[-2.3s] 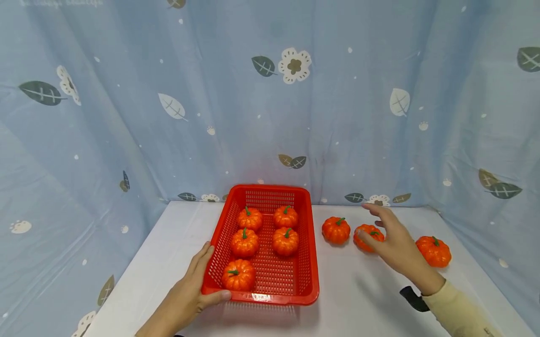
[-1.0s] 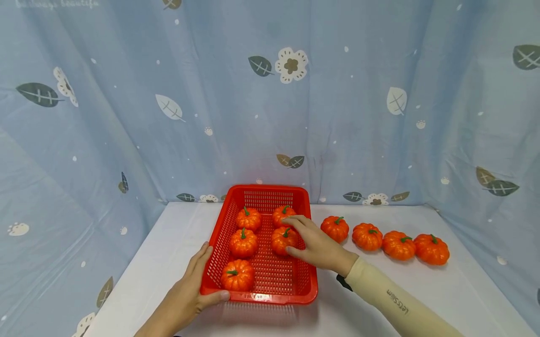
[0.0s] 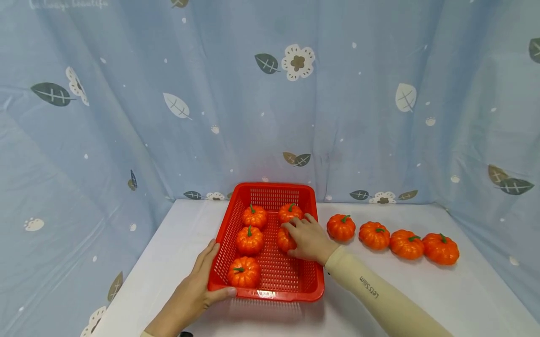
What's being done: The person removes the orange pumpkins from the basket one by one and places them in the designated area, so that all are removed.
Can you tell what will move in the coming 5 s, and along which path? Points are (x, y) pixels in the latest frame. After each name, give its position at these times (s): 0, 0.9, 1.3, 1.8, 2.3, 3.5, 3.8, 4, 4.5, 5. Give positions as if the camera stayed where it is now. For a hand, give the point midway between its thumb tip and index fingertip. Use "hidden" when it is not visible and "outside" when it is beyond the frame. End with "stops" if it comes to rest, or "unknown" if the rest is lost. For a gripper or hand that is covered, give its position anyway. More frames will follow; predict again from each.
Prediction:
small orange pumpkin: (288, 240) (286, 233) (286, 229) (291, 225) (323, 222) (341, 255) (341, 255) stops
right hand: (282, 242) (279, 236) (279, 231) (286, 226) (319, 225) (337, 256) (336, 257) (336, 257) (337, 252) (323, 241)

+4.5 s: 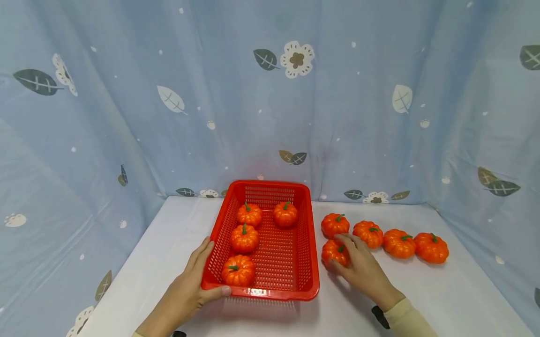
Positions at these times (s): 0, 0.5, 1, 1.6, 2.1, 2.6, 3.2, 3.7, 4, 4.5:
small orange pumpkin: (285, 214) (285, 214) (285, 214) (286, 216) (285, 214) (284, 214) (282, 214) (278, 208) (286, 202) (315, 206)
right hand: (332, 251) (319, 240) (301, 228) (277, 221) (276, 213) (278, 216) (274, 216) (271, 210) (282, 206) (312, 208)

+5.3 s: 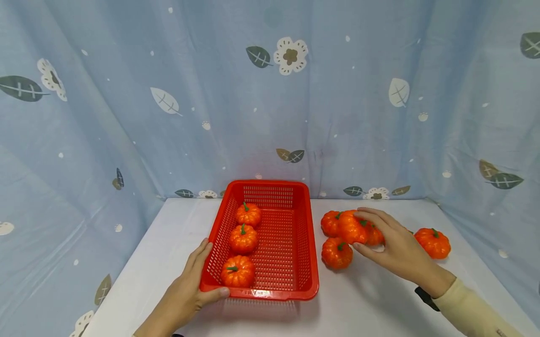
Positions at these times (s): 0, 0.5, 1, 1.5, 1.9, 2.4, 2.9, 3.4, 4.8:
small orange pumpkin: (354, 227) (375, 245) (375, 258) stops
right hand: (355, 233) (375, 250) (373, 262) (371, 261) (371, 261) (360, 255) (327, 252) (291, 243) (258, 249)

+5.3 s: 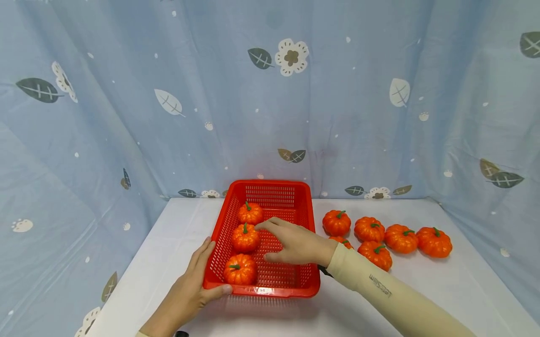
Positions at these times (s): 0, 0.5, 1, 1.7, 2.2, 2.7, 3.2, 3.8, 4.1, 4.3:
small orange pumpkin: (240, 270) (240, 270) (240, 270) (240, 270) (239, 270) (237, 271) (236, 267) (246, 250) (258, 241) (268, 236)
right hand: (256, 246) (244, 243) (244, 246) (237, 259) (235, 274) (234, 276) (232, 273) (243, 254) (256, 245) (265, 241)

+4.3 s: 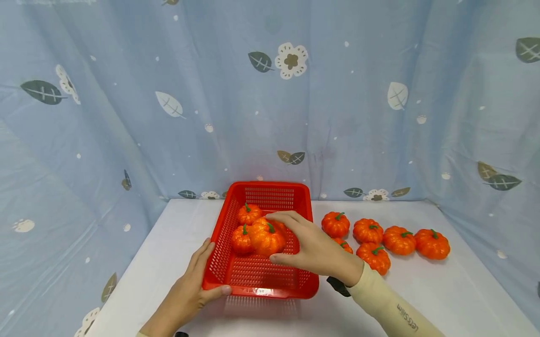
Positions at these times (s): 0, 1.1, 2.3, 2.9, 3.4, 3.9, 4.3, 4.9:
small orange pumpkin: (267, 237) (350, 233) (409, 260) (412, 272) stops
right hand: (264, 241) (351, 234) (408, 265) (410, 275) (409, 274) (406, 265) (383, 250) (325, 246)

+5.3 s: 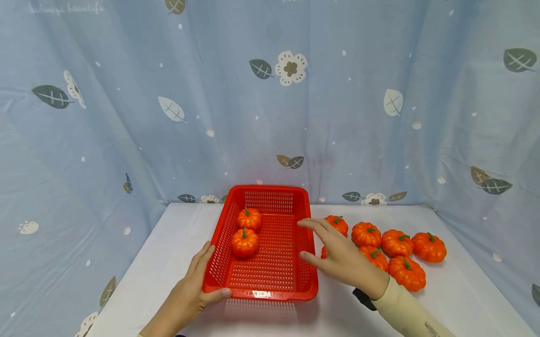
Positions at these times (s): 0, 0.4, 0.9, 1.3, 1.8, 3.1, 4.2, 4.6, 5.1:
small orange pumpkin: (245, 243) (245, 243) (245, 243) (245, 243) (243, 243) (243, 253) (293, 228) (360, 230) (441, 263)
right hand: (297, 241) (270, 232) (246, 223) (240, 232) (238, 244) (235, 253) (289, 230) (358, 231) (445, 261)

